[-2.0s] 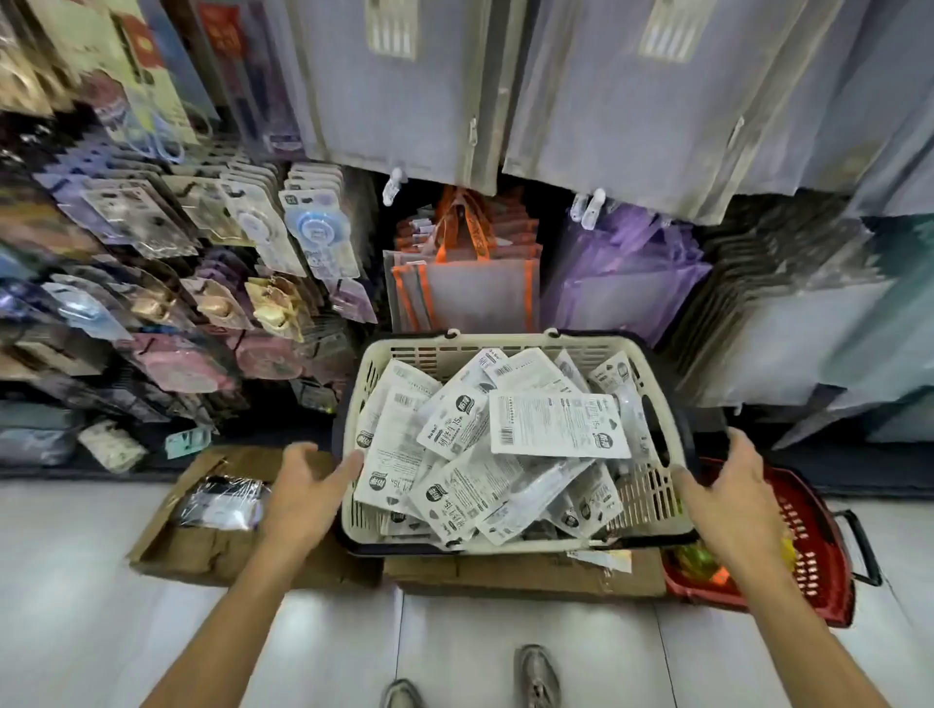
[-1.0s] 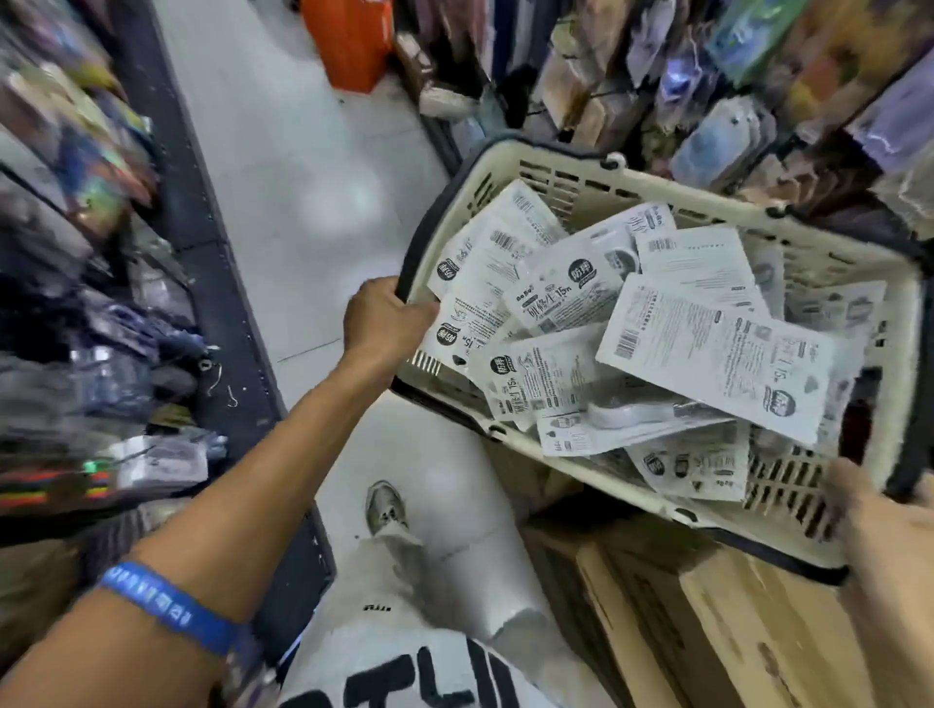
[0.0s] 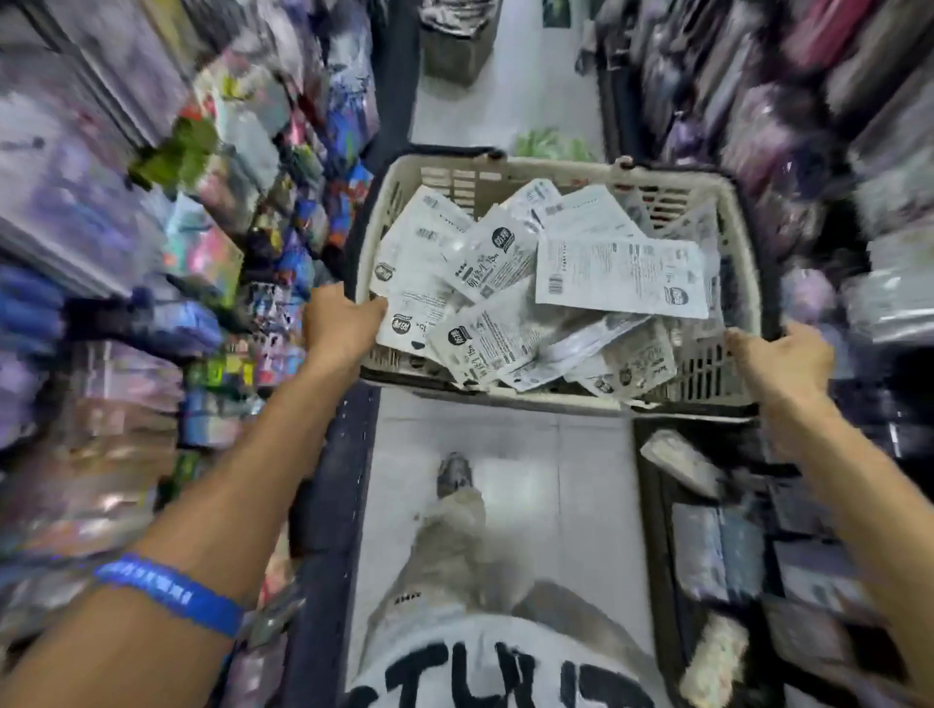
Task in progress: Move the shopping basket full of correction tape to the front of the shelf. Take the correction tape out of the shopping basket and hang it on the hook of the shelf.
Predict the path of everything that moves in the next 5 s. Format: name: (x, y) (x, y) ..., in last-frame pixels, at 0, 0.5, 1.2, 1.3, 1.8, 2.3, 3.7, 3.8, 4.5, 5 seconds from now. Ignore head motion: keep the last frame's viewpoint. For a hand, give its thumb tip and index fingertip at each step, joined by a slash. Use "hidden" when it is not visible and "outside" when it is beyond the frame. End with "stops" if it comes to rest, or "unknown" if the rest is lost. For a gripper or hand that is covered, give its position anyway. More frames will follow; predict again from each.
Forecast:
beige shopping basket: (562, 282) outside outside outside outside (446, 11) (451, 113) stops
white correction tape pack: hidden hidden hidden hidden hidden hidden (419, 117) (418, 116) (446, 105) (438, 126)
left hand: (384, 303)/(378, 301) outside outside outside outside (452, 54)/(457, 64) (445, 149)/(429, 153) (439, 148)/(425, 150) (444, 107)/(438, 109) (418, 126)/(418, 131)
right hand: (726, 328)/(739, 332) outside/(669, 1) outside outside outside outside (429, 103)/(405, 99) (429, 107)/(405, 108) (430, 108)/(431, 111) (438, 120)/(417, 118)

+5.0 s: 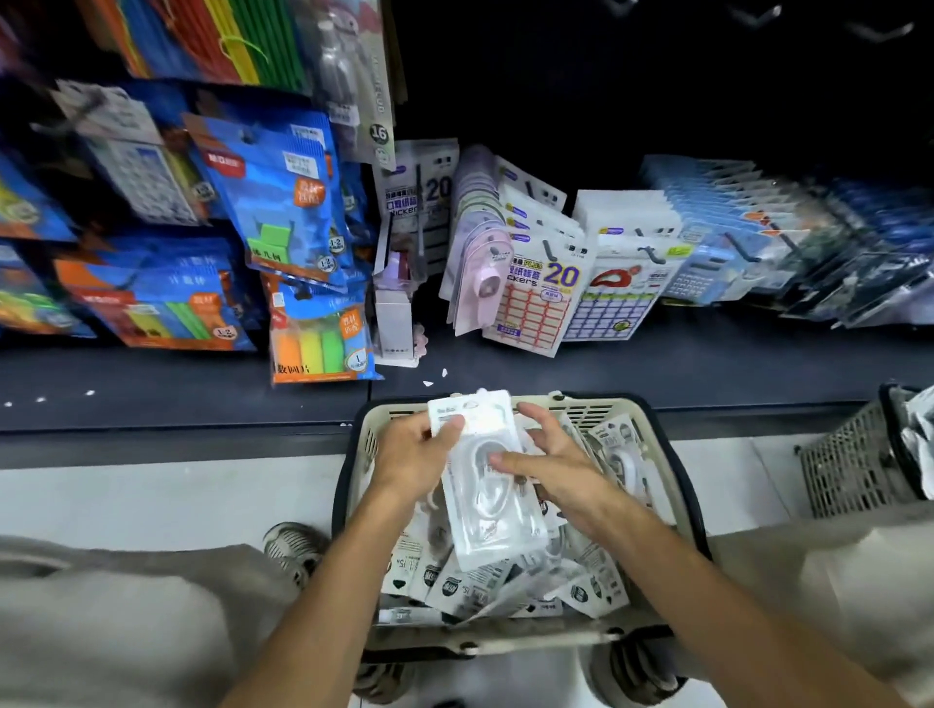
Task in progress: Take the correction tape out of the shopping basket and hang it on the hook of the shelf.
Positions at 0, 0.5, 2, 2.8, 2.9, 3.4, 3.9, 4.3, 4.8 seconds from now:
white correction tape pack: hidden hidden (466, 549) (438, 349) (434, 333) (460, 75) outside hidden hidden
white correction tape pack: hidden hidden (387, 463) (382, 407) (385, 396) (261, 103) (315, 105) (454, 76) outside
white correction tape pack: hidden (438, 434) hidden (347, 324) (337, 298) outside outside (251, 33) (323, 72)
white correction tape pack: (487, 477) (414, 438) hidden hidden hidden hidden hidden (303, 219) (333, 246)
left hand: (459, 413)/(463, 421) (453, 454)/(426, 417) (408, 442)/(360, 423) (402, 356)/(391, 348) (413, 341)/(383, 318) (332, 73)/(289, 29) (383, 56)/(332, 42) (283, 29)/outside (358, 63)/(304, 40)
right hand: (480, 470)/(502, 409) (575, 502)/(523, 472) (498, 531)/(504, 498) (516, 415)/(500, 402) (523, 398)/(495, 374) (470, 97)/(477, 74) (359, 139)/(393, 96) (481, 102)/(492, 117) (328, 90)/(363, 92)

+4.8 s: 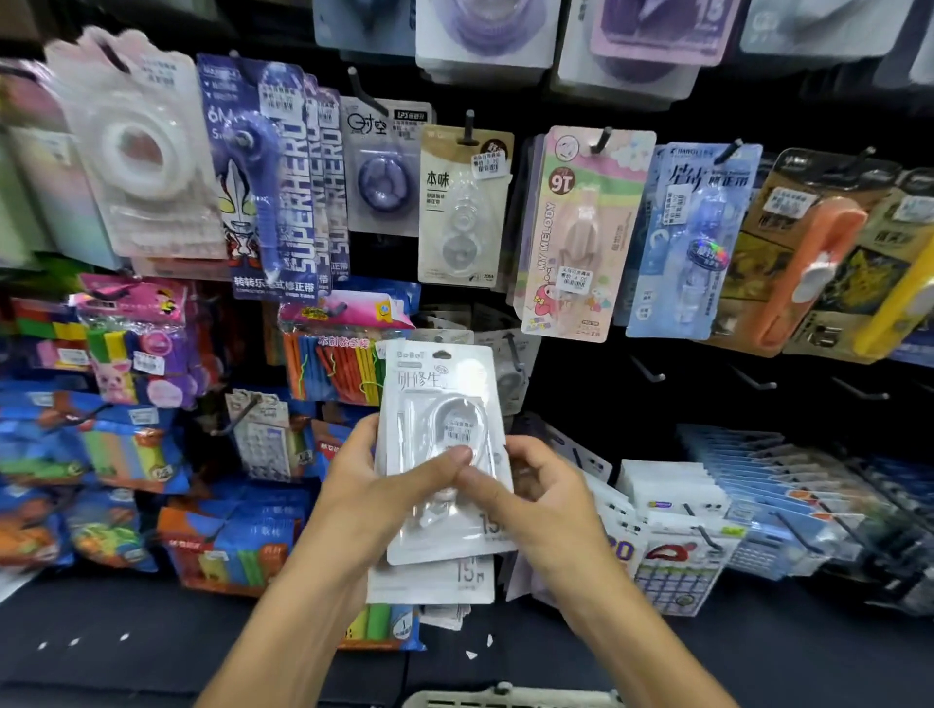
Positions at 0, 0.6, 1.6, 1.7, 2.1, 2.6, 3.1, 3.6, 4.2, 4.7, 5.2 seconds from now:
white correction tape pack: (447, 450) (537, 454) hidden hidden hidden hidden hidden hidden hidden hidden hidden
white correction tape pack: (430, 572) (399, 452) (519, 416) (504, 391) (501, 401) stops
left hand: (476, 458)/(431, 416) (400, 427)/(386, 391) (459, 399)/(434, 338) (459, 410)/(430, 342) (481, 680)/(486, 638) outside outside outside outside outside outside
right hand: (455, 478)/(469, 453) (547, 461)/(560, 459) (521, 427)/(540, 383) (519, 425)/(539, 382) outside/(568, 702) outside outside outside outside outside outside

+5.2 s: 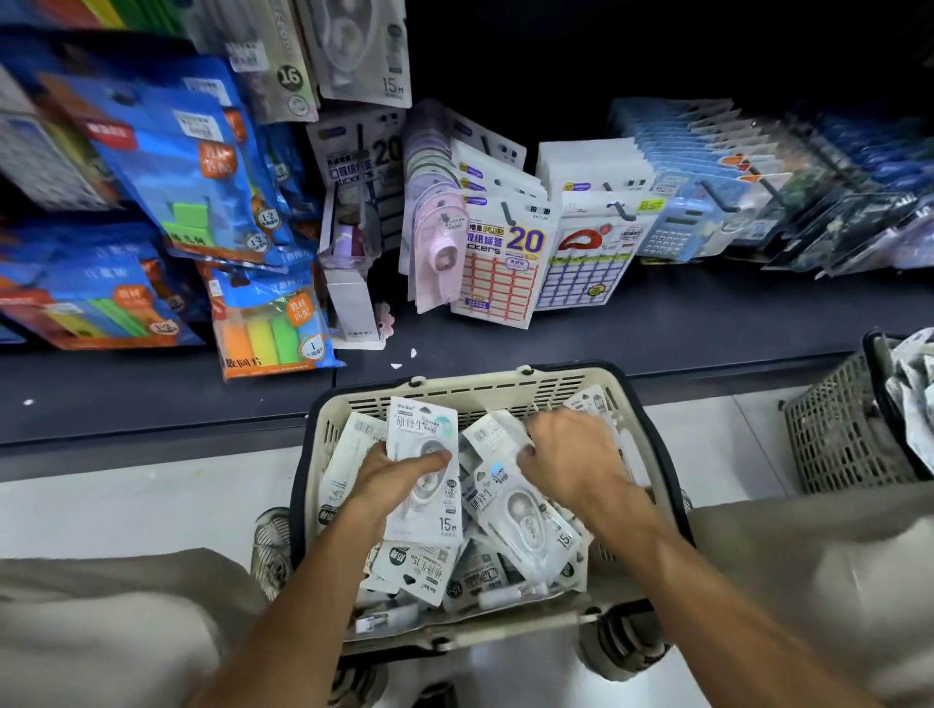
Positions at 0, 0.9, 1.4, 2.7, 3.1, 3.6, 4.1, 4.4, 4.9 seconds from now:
white correction tape pack: hidden (566, 455) (560, 307) (331, 3) outside hidden hidden hidden hidden
white correction tape pack: hidden (459, 472) (438, 366) (62, 36) (101, 26) outside hidden hidden hidden
white correction tape pack: (423, 470) (415, 455) (375, 336) hidden hidden outside outside outside outside
white correction tape pack: hidden hidden hidden hidden hidden hidden outside outside (202, 30)
left hand: (452, 452)/(419, 447) (452, 469)/(423, 441) (425, 357)/(393, 316) outside (157, 6)/outside outside outside outside outside
right hand: (534, 447)/(542, 443) (592, 460)/(594, 456) (621, 328)/(643, 346) (329, 26)/(359, 37) (353, 15)/outside (323, 23)/(355, 45) (356, 72)/(371, 41) (332, 80)/(357, 91) (241, 59)/(295, 37)

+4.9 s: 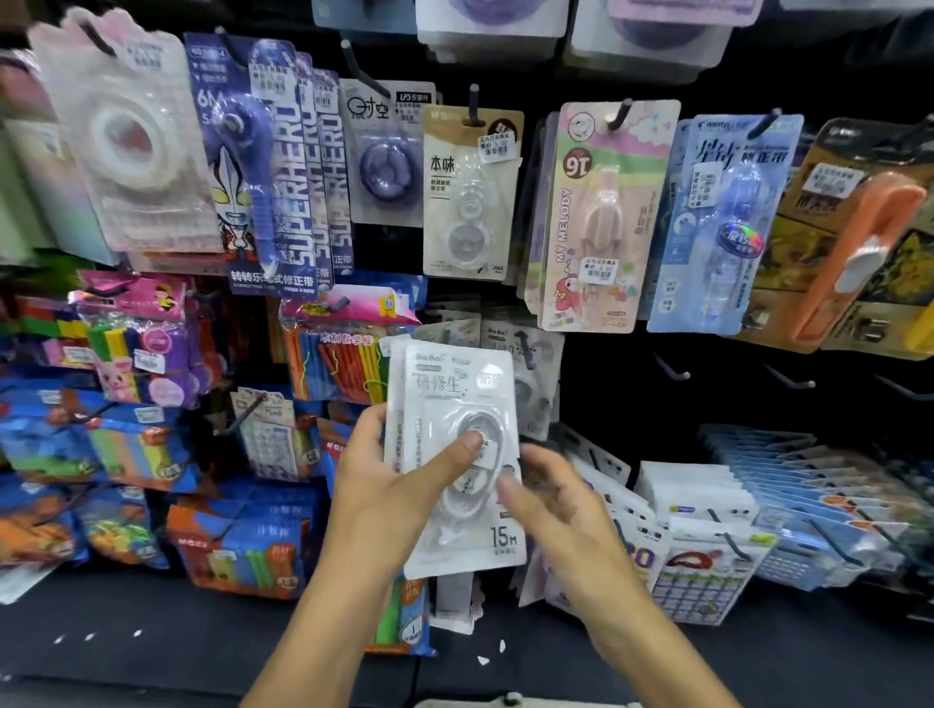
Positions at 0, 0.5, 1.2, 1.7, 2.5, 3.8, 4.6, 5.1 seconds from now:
white correction tape pack: (461, 457) (542, 451) hidden hidden hidden hidden hidden hidden
white correction tape pack: (400, 438) (421, 428) (477, 431) (531, 418) (531, 465) stops
left hand: (488, 442)/(438, 407) (399, 403)/(406, 386) (456, 399)/(480, 398) (472, 412)/(451, 334) outside outside outside outside
right hand: (488, 487)/(505, 447) (544, 472)/(556, 435) (495, 471)/(509, 427) (549, 447)/(550, 419) outside outside outside outside

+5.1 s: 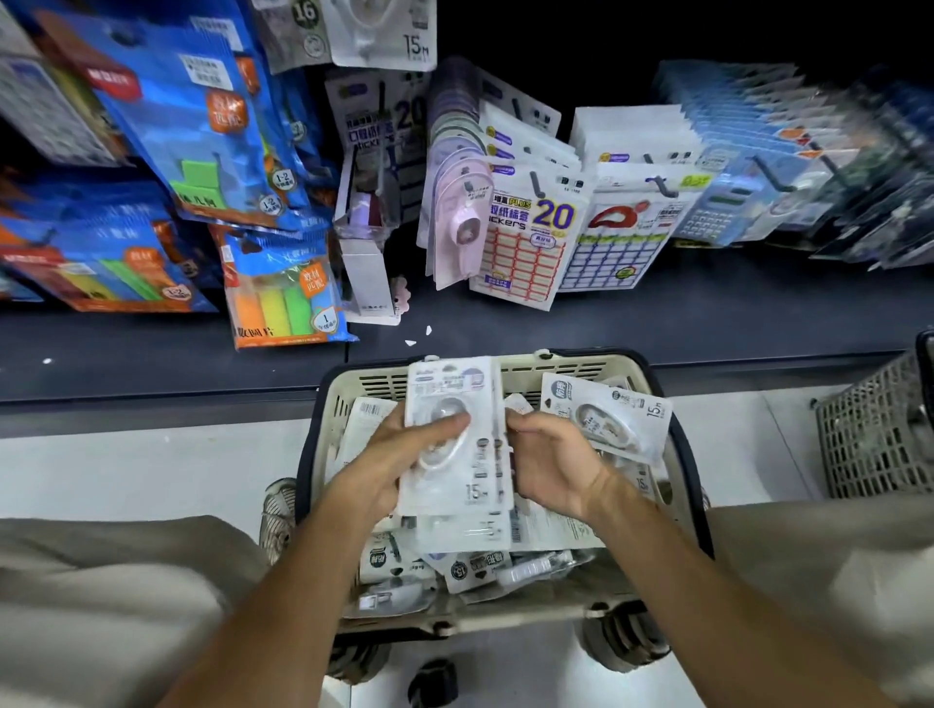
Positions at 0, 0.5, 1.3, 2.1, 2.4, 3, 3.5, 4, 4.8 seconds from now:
white correction tape pack: hidden hidden hidden hidden hidden (491, 402) (513, 264) outside hidden
white correction tape pack: hidden hidden (515, 490) (459, 432) (473, 386) (447, 368) (369, 194) outside outside
stack of white correction tape packs: (455, 445) (414, 472) (444, 512) (400, 448) (422, 448) (413, 429) (248, 223) outside outside
left hand: (482, 430)/(452, 404) (446, 441)/(394, 436) (496, 491)/(486, 455) (455, 443)/(421, 403) (478, 448)/(460, 398) (454, 415)/(422, 375) (337, 206)/(248, 78) (27, 13)/outside outside
right hand: (485, 436)/(462, 423) (546, 459)/(551, 436) (488, 398)/(492, 394) (623, 293)/(610, 294) (500, 378)/(517, 378) (492, 367)/(487, 390) (507, 252)/(512, 203) outside outside

